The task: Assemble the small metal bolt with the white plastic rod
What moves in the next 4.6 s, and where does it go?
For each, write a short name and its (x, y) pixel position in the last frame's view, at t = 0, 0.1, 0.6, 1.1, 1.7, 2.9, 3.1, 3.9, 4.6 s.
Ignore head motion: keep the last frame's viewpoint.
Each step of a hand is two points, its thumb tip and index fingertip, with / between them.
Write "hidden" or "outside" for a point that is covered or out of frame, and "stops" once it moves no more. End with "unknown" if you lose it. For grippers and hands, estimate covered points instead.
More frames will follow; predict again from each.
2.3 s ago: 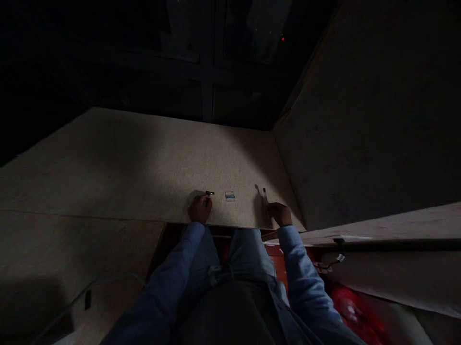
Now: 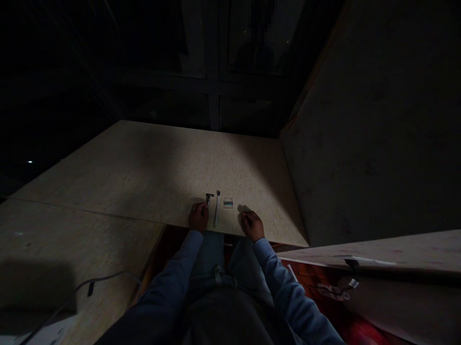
replacement razor cartridge in clear case: (228, 203) (228, 203) (228, 203) (228, 203) (229, 204) (242, 223) (246, 225) (251, 226) (246, 227)
left hand: (205, 207)/(207, 205) (205, 207)/(205, 205) (206, 212)/(205, 213) (207, 213)/(207, 214) (208, 212)/(207, 214) (246, 226)/(243, 224) (246, 226)/(244, 225) (252, 229)/(250, 228) (246, 225)/(246, 228)
right hand: (243, 217)/(240, 215) (244, 217)/(240, 215) (244, 217)/(241, 214) (244, 215)/(241, 213) (229, 209)/(228, 198) (243, 232)/(244, 220) (245, 232)/(248, 218) (255, 232)/(254, 224) (252, 228)/(251, 223)

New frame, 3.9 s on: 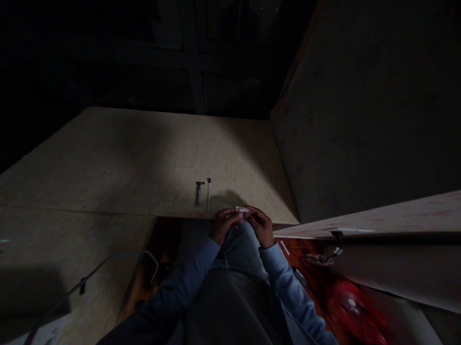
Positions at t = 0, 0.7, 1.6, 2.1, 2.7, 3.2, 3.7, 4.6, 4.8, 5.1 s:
dark metal razor handle: (197, 195) (197, 195) (197, 195) (197, 195) (197, 195) (197, 195) (197, 192) (203, 203) (211, 207) (216, 211)
replacement razor cartridge in clear case: (242, 210) (238, 212) (233, 205) (233, 204) (230, 203) (229, 197) (224, 195) stops
black razor head: (200, 183) (200, 183) (200, 183) (200, 183) (200, 183) (200, 183) (199, 183) (211, 189) (222, 196) (227, 202)
left hand: (243, 213)/(242, 213) (238, 209)/(238, 212) (236, 207)/(232, 199) (236, 210)/(232, 195) (231, 206)/(228, 196) (230, 201)/(227, 192) (203, 195)/(201, 188) (206, 201)/(209, 198) (212, 203)/(218, 206) (219, 206)/(223, 217)
right hand: (247, 216)/(245, 208) (244, 212)/(243, 207) (239, 204)/(240, 202) (237, 201)/(237, 198) (234, 205)/(230, 201) (232, 203)/(228, 195) (228, 202)/(225, 192) (225, 204)/(225, 197) (222, 205)/(222, 195) (226, 210)/(226, 198)

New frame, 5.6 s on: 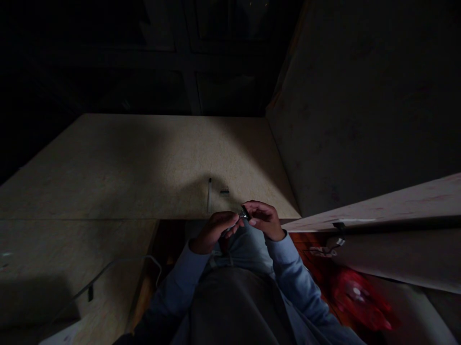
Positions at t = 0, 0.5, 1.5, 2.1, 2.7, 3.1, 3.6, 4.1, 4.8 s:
dark metal razor handle: (238, 218) (247, 217) (240, 203) (238, 195) stops
white toothbrush: (209, 195) (209, 195) (209, 195) (209, 195) (206, 190) (207, 201) (215, 209) (220, 218) (214, 216)
black razor head: (246, 212) (255, 213) (267, 202) (260, 200) (250, 200) (246, 202) (229, 202) (229, 201) (226, 208)
left hand: (239, 215)/(241, 227) (248, 214)/(249, 226) (243, 204)/(243, 203) (242, 194)/(238, 195) (208, 195)/(208, 194) (210, 203)/(210, 202) (215, 217)/(218, 205) (219, 229)/(223, 215) (214, 225)/(217, 212)
right hand: (248, 223)/(242, 207) (259, 223)/(252, 206) (267, 208)/(266, 199) (261, 205)/(260, 197) (254, 205)/(248, 197) (249, 207)/(244, 199) (229, 211)/(231, 198) (228, 212)/(231, 198) (225, 218)/(226, 203)

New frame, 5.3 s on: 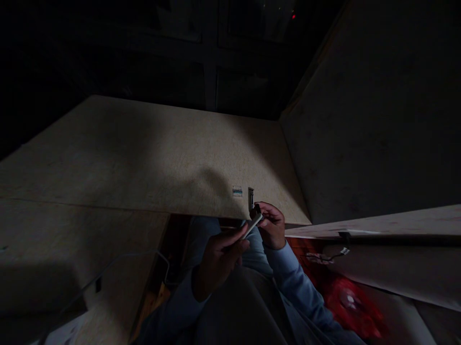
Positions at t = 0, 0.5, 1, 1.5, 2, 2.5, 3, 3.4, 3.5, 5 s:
white toothbrush: (248, 231) (241, 228) (245, 223) (242, 222) (244, 227) (233, 216) (233, 215) (231, 214) (231, 214) (251, 221)
black razor head: (258, 210) (252, 213) (257, 209) (257, 211) (256, 209) (247, 214) (246, 216) (246, 218) (246, 219) (264, 216)
left hand: (248, 241)/(250, 224) (240, 236)/(244, 221) (247, 233)/(248, 216) (244, 231)/(243, 214) (245, 234)/(245, 221) (246, 217)/(241, 228) (244, 214)/(239, 228) (240, 213)/(238, 227) (240, 212)/(237, 227) (248, 227)/(253, 214)
right hand: (257, 221)/(256, 205) (255, 226)/(251, 209) (259, 219)/(256, 204) (259, 222)/(252, 205) (255, 217)/(255, 203) (243, 225)/(246, 210) (244, 223)/(247, 211) (253, 221)/(252, 220) (252, 223)/(253, 222) (263, 224)/(264, 209)

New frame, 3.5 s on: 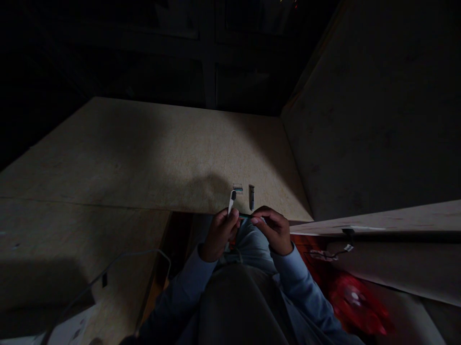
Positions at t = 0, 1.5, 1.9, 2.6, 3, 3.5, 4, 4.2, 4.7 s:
white toothbrush: (230, 211) (249, 218) (251, 223) (257, 226) (249, 218) (257, 226) (255, 225) (255, 226) (243, 215)
black razor head: (245, 216) (263, 213) (264, 214) (267, 207) (265, 213) stops
left hand: (239, 209)/(237, 224) (247, 224)/(253, 211) (250, 228)/(255, 215) (257, 232)/(261, 219) (252, 223)/(252, 212) (254, 232)/(261, 220) (252, 229)/(258, 219) (252, 230)/(259, 220) (242, 219)/(248, 215)
right hand: (252, 220)/(252, 219) (262, 220)/(263, 206) (264, 222)/(263, 206) (271, 218)/(263, 202) (269, 222)/(260, 205) (269, 222)/(267, 208) (266, 222)/(265, 208) (267, 223)/(267, 208) (270, 222)/(265, 206)

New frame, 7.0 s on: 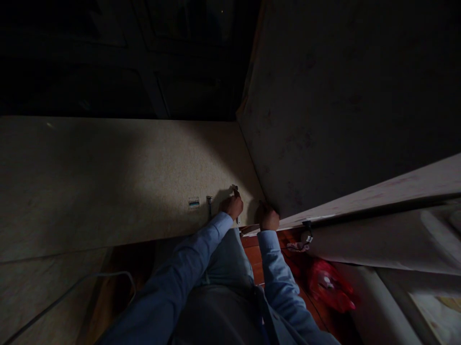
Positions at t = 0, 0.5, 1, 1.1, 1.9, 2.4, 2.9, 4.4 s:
dark metal razor handle: (210, 207) (210, 207) (210, 207) (210, 207) (210, 207) (210, 207) (213, 209) (217, 223)
replacement razor cartridge in clear case: (194, 203) (194, 203) (194, 203) (194, 203) (195, 204) (195, 204) (191, 202) (202, 221)
left hand: (240, 201)/(234, 188) (240, 204)/(234, 188) (203, 216)/(201, 206) (195, 216)/(193, 207) (193, 205)/(198, 205) (196, 205)/(198, 209) (192, 202)/(195, 199) (199, 226)/(200, 218)
right hand: (261, 207)/(261, 205) (263, 206)/(264, 207) (263, 206)/(265, 207) (263, 206)/(265, 207) (247, 216)/(253, 208) (210, 213)/(213, 207) (209, 214)/(211, 209) (204, 226)/(203, 225)

